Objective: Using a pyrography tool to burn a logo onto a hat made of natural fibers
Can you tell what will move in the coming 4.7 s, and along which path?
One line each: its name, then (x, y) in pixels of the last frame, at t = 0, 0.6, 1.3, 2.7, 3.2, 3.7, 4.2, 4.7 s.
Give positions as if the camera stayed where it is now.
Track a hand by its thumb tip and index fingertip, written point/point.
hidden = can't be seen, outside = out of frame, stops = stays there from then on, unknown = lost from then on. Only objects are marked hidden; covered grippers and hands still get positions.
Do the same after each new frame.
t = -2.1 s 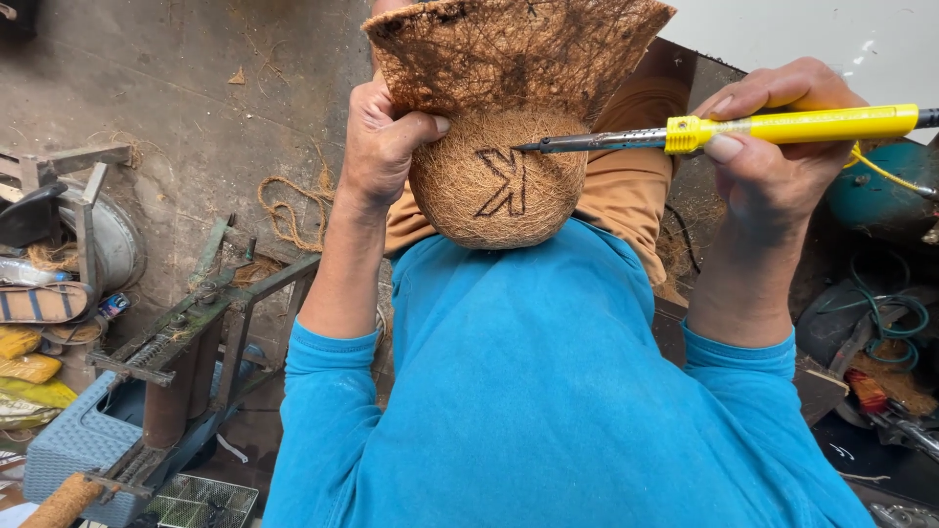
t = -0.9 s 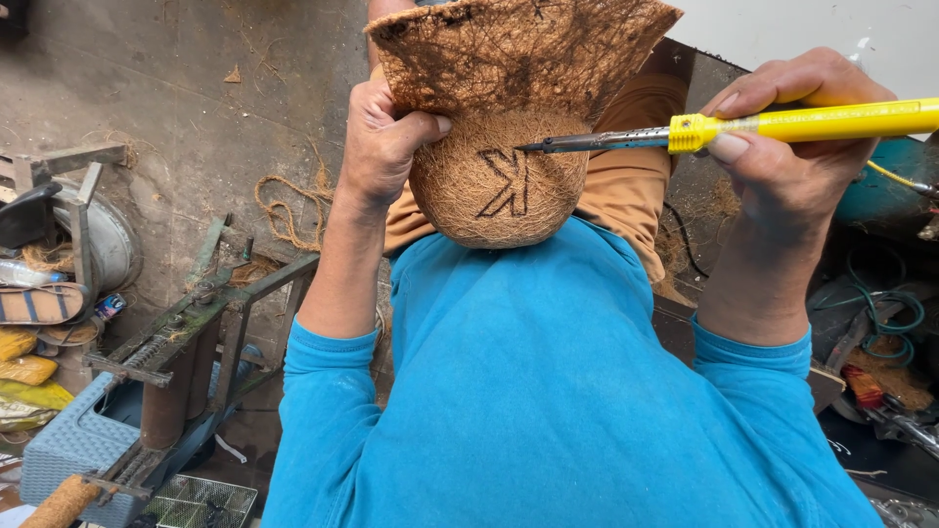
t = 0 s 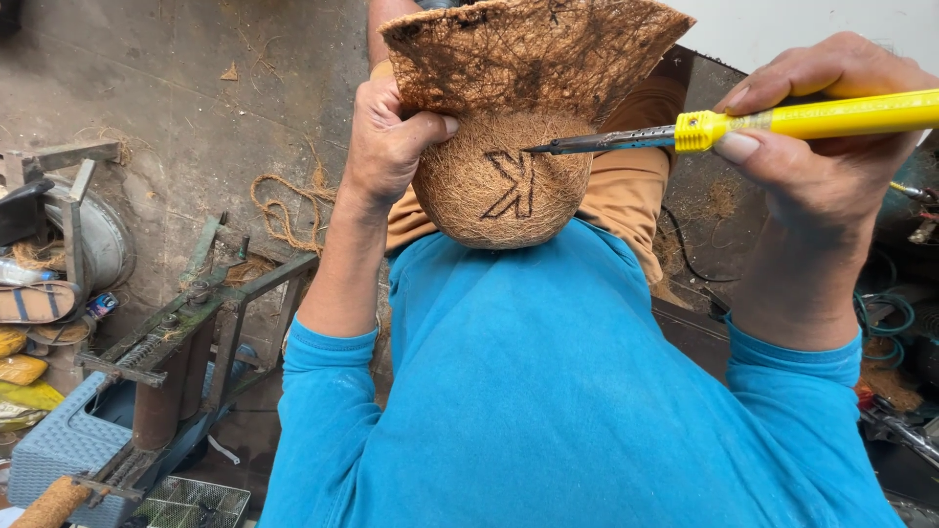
brown coconut-fiber cap: (514, 117) (514, 118) (515, 121) (517, 11) (528, 15) stops
yellow-handled pyrography iron: (731, 129) (731, 133) (733, 135) (813, 123) (784, 120) (778, 117) (775, 118) (771, 110)
left hand: (446, 128)/(456, 106) (447, 129)/(457, 109) (446, 132)/(458, 110) (474, 116)/(459, 81) (470, 109)/(465, 92) (468, 111)/(464, 91) (467, 110)/(462, 91) (468, 111)/(465, 101)
right hand: (726, 143)/(767, 99) (727, 149)/(765, 104) (726, 150)/(768, 103) (830, 137)/(875, 91) (797, 136)/(837, 93) (792, 134)/(834, 91) (789, 132)/(826, 91) (786, 125)/(820, 85)

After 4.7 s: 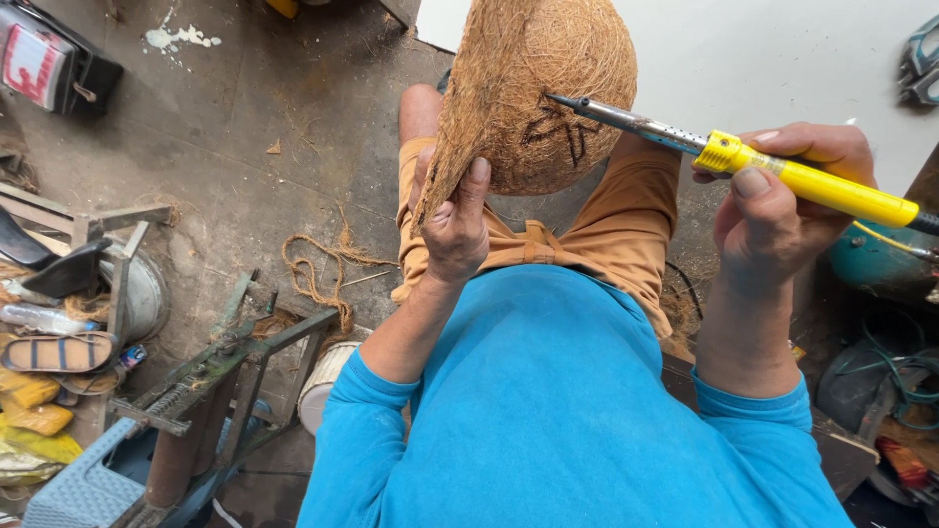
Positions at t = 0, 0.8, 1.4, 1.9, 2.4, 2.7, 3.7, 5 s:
brown coconut-fiber cap: (528, 92) (529, 92) (532, 94) (531, 95) (530, 96) (530, 97) (620, 6) hidden
yellow-handled pyrography iron: (742, 161) (743, 158) (744, 161) (740, 163) (736, 162) (735, 161) outside outside
left hand: (480, 166)/(478, 158) (490, 165)/(487, 156) (488, 167)/(486, 158) (484, 166)/(482, 161) (484, 168)/(483, 161) (483, 167)/(482, 160) (682, 131)/(659, 69) unknown
right hand: (757, 174)/(783, 141) (752, 167)/(787, 138) (748, 174)/(787, 143) (737, 176)/(775, 151) (736, 177)/(773, 150) (737, 180)/(775, 151) outside outside

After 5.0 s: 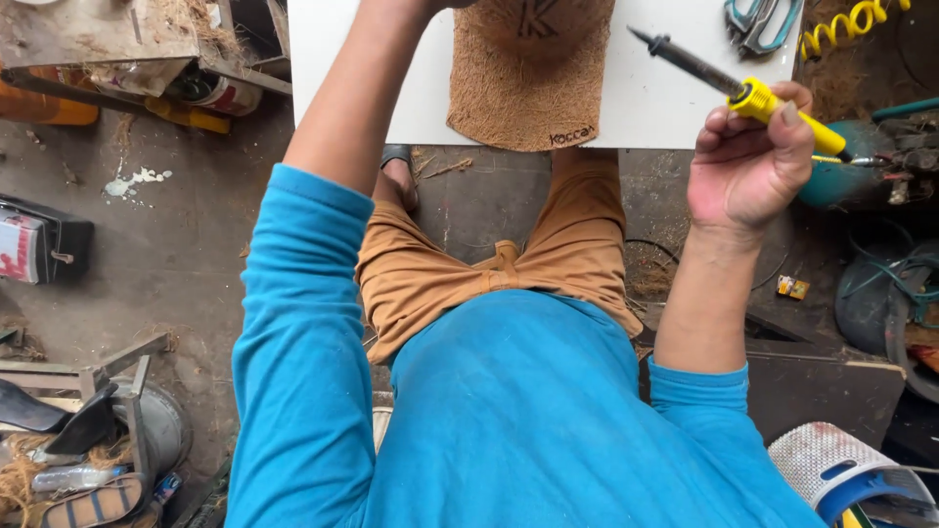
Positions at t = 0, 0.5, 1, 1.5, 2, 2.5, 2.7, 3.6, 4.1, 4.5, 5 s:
brown coconut-fiber cap: hidden (541, 6) (471, 52) (466, 32) (466, 32) (428, 50) (424, 36) (433, 142) (432, 137) (438, 140) (439, 142)
yellow-handled pyrography iron: (754, 101) (716, 132) (734, 119) (720, 109) (711, 0) outside outside (640, 10) (620, 22) (594, 25) (574, 33)
right hand: (785, 110)/(784, 90) (740, 145)/(743, 116) (771, 140)/(772, 102) (761, 132)/(758, 93) (737, 10)/outside outside outside (645, 39)/outside (634, 51)/outside (599, 55)/outside (580, 57)/(573, 2)

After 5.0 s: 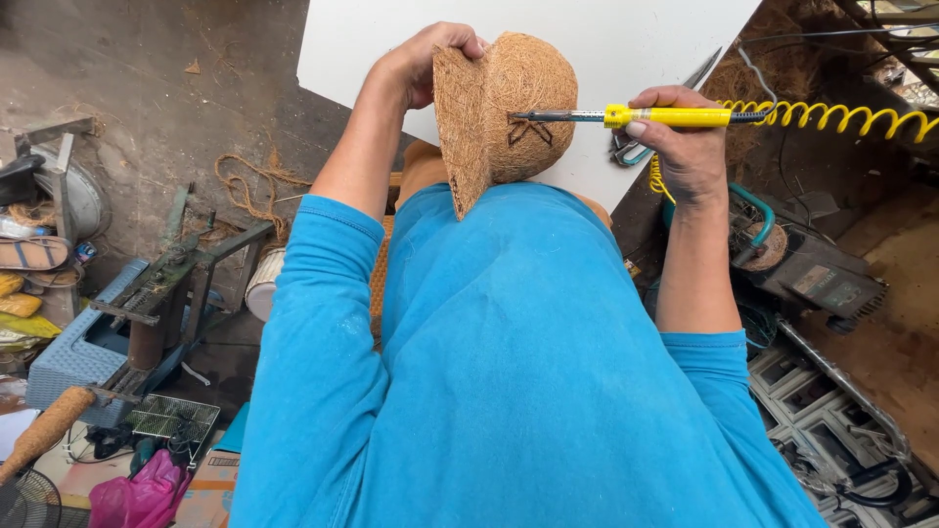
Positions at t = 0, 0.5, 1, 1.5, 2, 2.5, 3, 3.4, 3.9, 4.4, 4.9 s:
yellow-handled pyrography iron: (634, 116) (630, 116) (629, 116) (632, 114) (636, 112) (638, 113) (638, 112) (639, 112) (664, 108) (645, 111) (640, 111)
right hand: (631, 132)/(641, 98) (627, 128)/(636, 97) (626, 125)/(636, 93) (627, 123)/(637, 94) (633, 122)/(642, 93) (634, 121)/(644, 92) (634, 120)/(644, 91) (635, 119)/(644, 92) (664, 117)/(669, 89) (645, 119)/(651, 90) (639, 120)/(644, 93)

